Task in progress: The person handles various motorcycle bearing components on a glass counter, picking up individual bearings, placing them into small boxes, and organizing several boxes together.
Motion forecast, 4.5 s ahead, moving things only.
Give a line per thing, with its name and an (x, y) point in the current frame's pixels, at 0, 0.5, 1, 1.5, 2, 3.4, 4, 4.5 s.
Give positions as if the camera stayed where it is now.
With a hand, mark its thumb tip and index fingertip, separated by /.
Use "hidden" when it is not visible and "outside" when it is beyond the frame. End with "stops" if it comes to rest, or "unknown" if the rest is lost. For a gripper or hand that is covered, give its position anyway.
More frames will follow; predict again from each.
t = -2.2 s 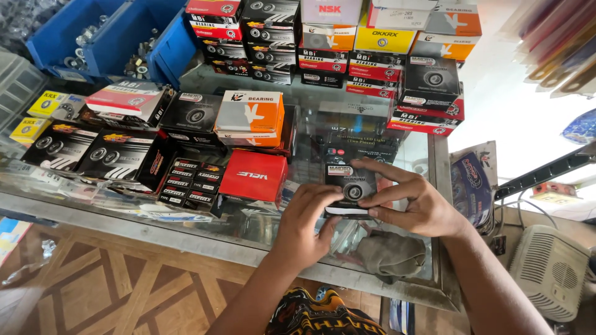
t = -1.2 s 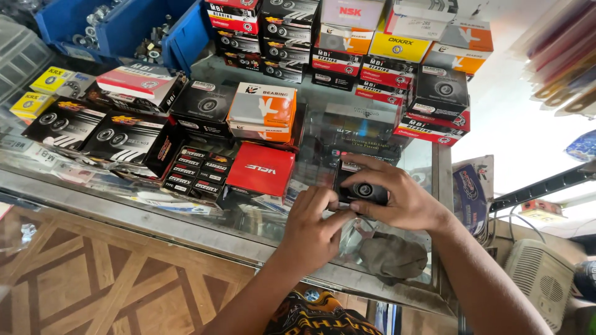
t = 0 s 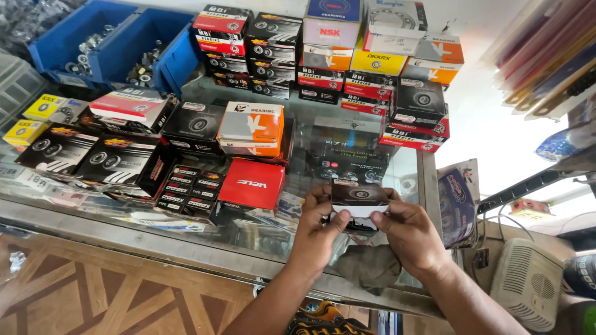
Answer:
black bearing carton: (359, 198) (357, 199) (353, 198) (353, 199) (350, 199) (190, 115) (196, 99) (196, 99)
left hand: (350, 213)/(353, 204) (343, 220)/(322, 204) (334, 221)/(328, 198) (329, 234)/(344, 209) (336, 233)/(341, 216) (147, 249)/(143, 249) (148, 248)/(146, 244) (151, 247)/(147, 243)
right hand: (374, 215)/(364, 215) (367, 229)/(362, 207) (364, 223)/(360, 207) (380, 222)/(373, 207) (372, 241)/(373, 212) (171, 139)/(173, 92) (116, 116)/(94, 96) (102, 123)/(75, 92)

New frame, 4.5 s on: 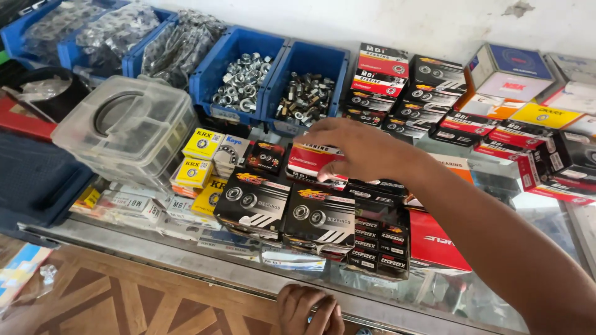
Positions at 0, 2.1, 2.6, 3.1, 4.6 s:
black bearing carton: (577, 156) (577, 156) outside (565, 239) (552, 292)
right hand: (320, 177)/(294, 142) (341, 179)/(328, 139) (565, 162)/outside outside outside

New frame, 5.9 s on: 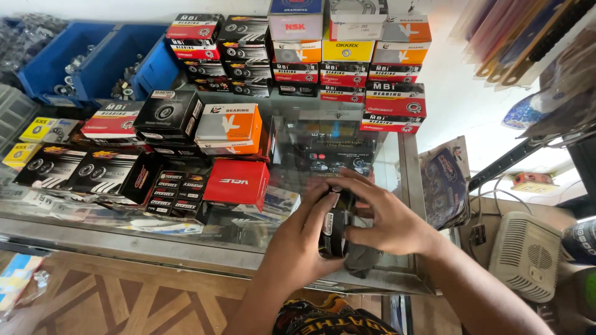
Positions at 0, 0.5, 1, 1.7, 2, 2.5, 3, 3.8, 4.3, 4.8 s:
black bearing carton: (336, 223) (308, 216) (304, 212) (306, 212) (313, 207) (310, 206) (329, 162) (351, 157) (326, 130) (312, 137)
grey cloth rag: (363, 258) (363, 258) (363, 258) (363, 258) (363, 258) (363, 258) (363, 258) (363, 258) (361, 247) (428, 256)
left hand: (342, 257)/(330, 194) (330, 259)/(281, 204) (314, 255)/(299, 219) (295, 223)/(280, 211) (326, 209)/(305, 166) (301, 199)/(287, 182) (329, 184)/(314, 166) (336, 180)/(328, 162) (317, 102)/(294, 83) (337, 206)/(338, 170)
right hand: (351, 232)/(336, 174) (356, 189)/(338, 174) (345, 219)/(306, 200) (371, 224)/(349, 203) (358, 221)/(352, 203) (329, 188)/(327, 187) (366, 178)/(357, 165) (385, 187)/(383, 159) (365, 271)/(361, 235) (438, 263)/(438, 256)

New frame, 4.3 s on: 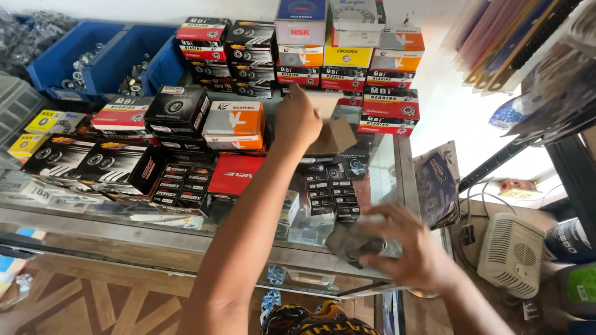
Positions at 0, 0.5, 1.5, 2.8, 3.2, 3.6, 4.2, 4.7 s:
black bearing carton: (323, 133) (309, 139) stops
grey cloth rag: (356, 243) (421, 252) (365, 239) (381, 292) (398, 240) (385, 238) (392, 258) (398, 258)
small black bearing box: hidden hidden (321, 238) (240, 179) stops
small black bearing box: hidden hidden (313, 194) (313, 194) (313, 194) (287, 204) (375, 279) (381, 262)
left hand: (316, 106)/(295, 89) (335, 201)/(336, 166) (328, 251)/(316, 219) (252, 198)/(239, 167) (312, 227)/(310, 179) (291, 219)/(289, 191) (381, 289)/(376, 259) (364, 267)/(375, 241)
right hand: (360, 261)/(357, 228) (428, 258)/(427, 251) (375, 252)/(382, 244) (377, 275)/(378, 268) (409, 250)/(418, 218) (389, 243)/(392, 219) (364, 264)/(378, 247) (385, 267)/(377, 248)

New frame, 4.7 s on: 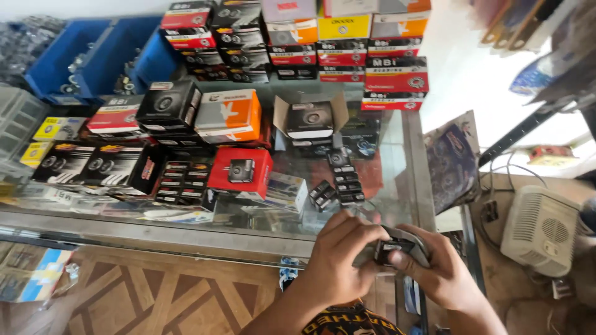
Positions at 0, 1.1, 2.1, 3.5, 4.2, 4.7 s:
grey cloth rag: (410, 245) (394, 210) (386, 198) (408, 222) (421, 214) (401, 215)
small black bearing box: (389, 252) (232, 168) stops
small black bearing box: (320, 192) (320, 192) (296, 184) (382, 228) (275, 189) (219, 160)
left hand: (371, 258)/(380, 232) (249, 168)/(213, 165) (297, 202)/(305, 170) (387, 238)/(389, 203) (285, 201)/(279, 170) (223, 182)/(230, 139)
right hand: (396, 254)/(388, 233) (383, 198)/(385, 201) (391, 215)/(392, 177) (387, 225)/(391, 220) (417, 208)/(416, 216) (393, 209)/(394, 207)

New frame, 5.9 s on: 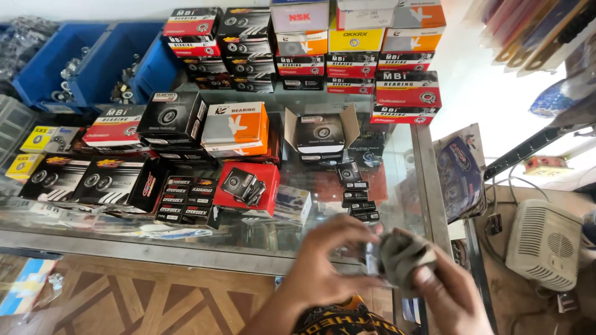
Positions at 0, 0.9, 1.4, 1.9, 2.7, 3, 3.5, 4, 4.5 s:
grey cloth rag: (406, 260) (430, 255) (411, 261) (400, 244) (418, 226) (434, 224) (432, 230) (431, 239) (420, 241)
small black bearing box: (372, 258) (395, 239) (380, 255) (210, 181) (224, 173) stops
small black bearing box: (366, 217) (366, 217) (366, 217) (366, 217) (365, 202) (384, 216) (414, 253) (415, 259) (242, 185)
left hand: (380, 281)/(373, 238) (397, 259)/(382, 228) (378, 278)/(379, 230) (217, 196)/(196, 157) (351, 225)/(377, 211) (383, 242)/(383, 207) (418, 274)/(408, 236) (406, 271)/(407, 238) (265, 196)/(232, 182)
right hand: (418, 266)/(408, 234) (420, 256)/(417, 237) (389, 270)/(387, 250) (379, 245)/(382, 231) (414, 244)/(429, 202) (440, 237)/(439, 199) (427, 234)/(426, 216) (429, 237)/(419, 238) (429, 240)/(413, 237)

